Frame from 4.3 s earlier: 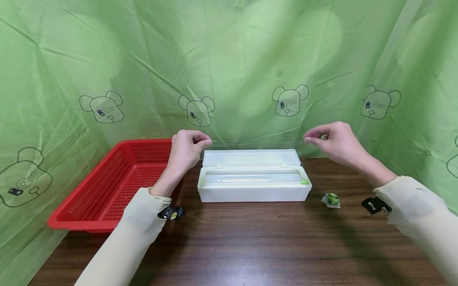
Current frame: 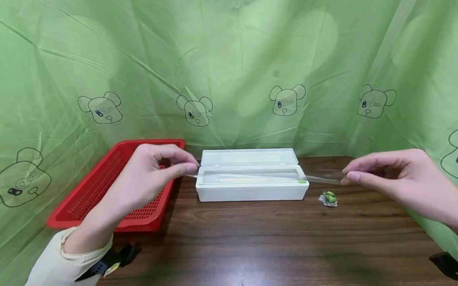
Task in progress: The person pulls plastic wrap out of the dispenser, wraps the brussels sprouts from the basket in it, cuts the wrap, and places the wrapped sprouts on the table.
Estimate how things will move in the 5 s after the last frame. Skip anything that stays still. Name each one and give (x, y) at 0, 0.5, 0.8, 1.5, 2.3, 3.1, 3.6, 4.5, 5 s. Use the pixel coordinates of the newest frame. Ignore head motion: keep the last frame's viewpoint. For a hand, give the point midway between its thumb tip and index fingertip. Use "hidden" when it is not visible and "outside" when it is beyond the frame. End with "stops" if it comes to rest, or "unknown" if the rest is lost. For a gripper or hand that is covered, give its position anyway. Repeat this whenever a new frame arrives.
clear plastic wrap sheet: (261, 178) (263, 213) (262, 229) (258, 231) (256, 238) stops
left hand: (194, 170) (197, 233) (201, 263) outside outside (209, 235) (206, 237) (203, 234) (205, 238)
right hand: (354, 175) (348, 227) (339, 252) (325, 274) (316, 278) (310, 242) (308, 236) (310, 235) (305, 240)

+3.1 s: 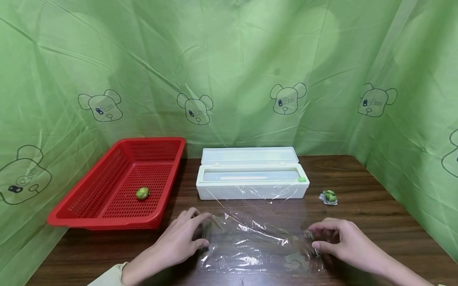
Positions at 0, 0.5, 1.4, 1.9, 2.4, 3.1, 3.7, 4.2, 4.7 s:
left hand: (209, 233) (206, 235) (203, 232) (205, 236) (203, 234) (204, 238) (177, 209) (147, 165) (142, 173)
right hand: (311, 240) (308, 234) (310, 233) (305, 239) (306, 236) (304, 237) stops

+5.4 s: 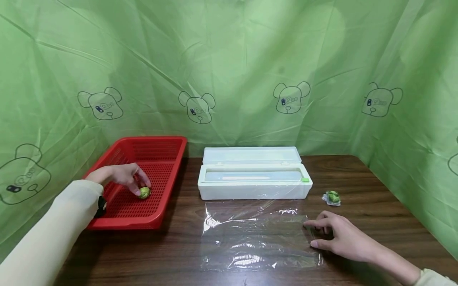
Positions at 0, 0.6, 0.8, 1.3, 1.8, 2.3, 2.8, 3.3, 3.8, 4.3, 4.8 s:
green brussels sprout: (144, 192) (155, 185) (156, 185) (155, 184) (155, 182) (156, 178) (155, 174) (159, 171) (168, 171) (189, 184) (214, 201)
left hand: (142, 192) (153, 184) (154, 184) (154, 185) (153, 182) (153, 178) (152, 174) (156, 171) (166, 173) (186, 185) (212, 204)

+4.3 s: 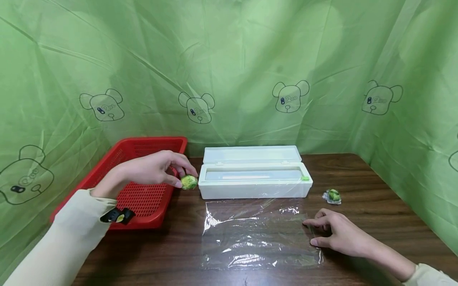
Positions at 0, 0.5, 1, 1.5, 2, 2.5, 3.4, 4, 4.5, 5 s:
clear plastic wrap sheet: (258, 234) (258, 234) (258, 234) (258, 234) (258, 234) (258, 234) (258, 234) (258, 234) (260, 229) (259, 225)
green brussels sprout: (189, 183) (214, 199) (233, 219) (251, 242) (256, 245) (258, 247) stops
left hand: (186, 184) (212, 202) (233, 223) (251, 246) (257, 248) (258, 249) (258, 249) (216, 275) (209, 262) (209, 251)
right hand: (306, 234) (306, 235) (306, 235) (306, 235) (306, 235) (306, 235) (312, 245) (319, 276) (319, 264) (315, 248)

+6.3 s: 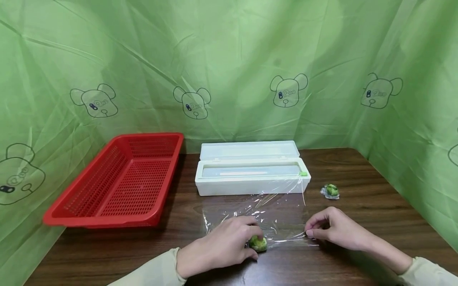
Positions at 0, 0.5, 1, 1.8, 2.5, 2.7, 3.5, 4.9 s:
clear plastic wrap sheet: (260, 220) (262, 219) (262, 218) (258, 216) (255, 215) (255, 214) (256, 211) (256, 208)
green brussels sprout: (258, 243) (257, 238) (258, 237) (255, 235) (257, 232) (258, 232) (255, 227) (255, 221)
left hand: (259, 252) (257, 245) (256, 242) (252, 230) (254, 239) (256, 237) (255, 228) (253, 223)
right hand: (308, 236) (310, 235) (272, 243) (258, 239) (257, 231) (257, 230) (256, 226) (254, 221)

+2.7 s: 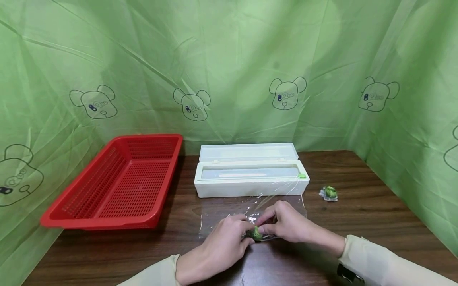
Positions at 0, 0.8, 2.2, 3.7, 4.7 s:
clear plastic wrap sheet: (254, 216) (255, 213) (255, 210) (254, 206) (253, 204)
green brussels sprout: (257, 234) (255, 228) (254, 223) (253, 214) (252, 209)
left hand: (255, 239) (254, 230) (252, 225) (252, 216) (251, 213)
right hand: (256, 232) (255, 228) (253, 223) (254, 217) (253, 210)

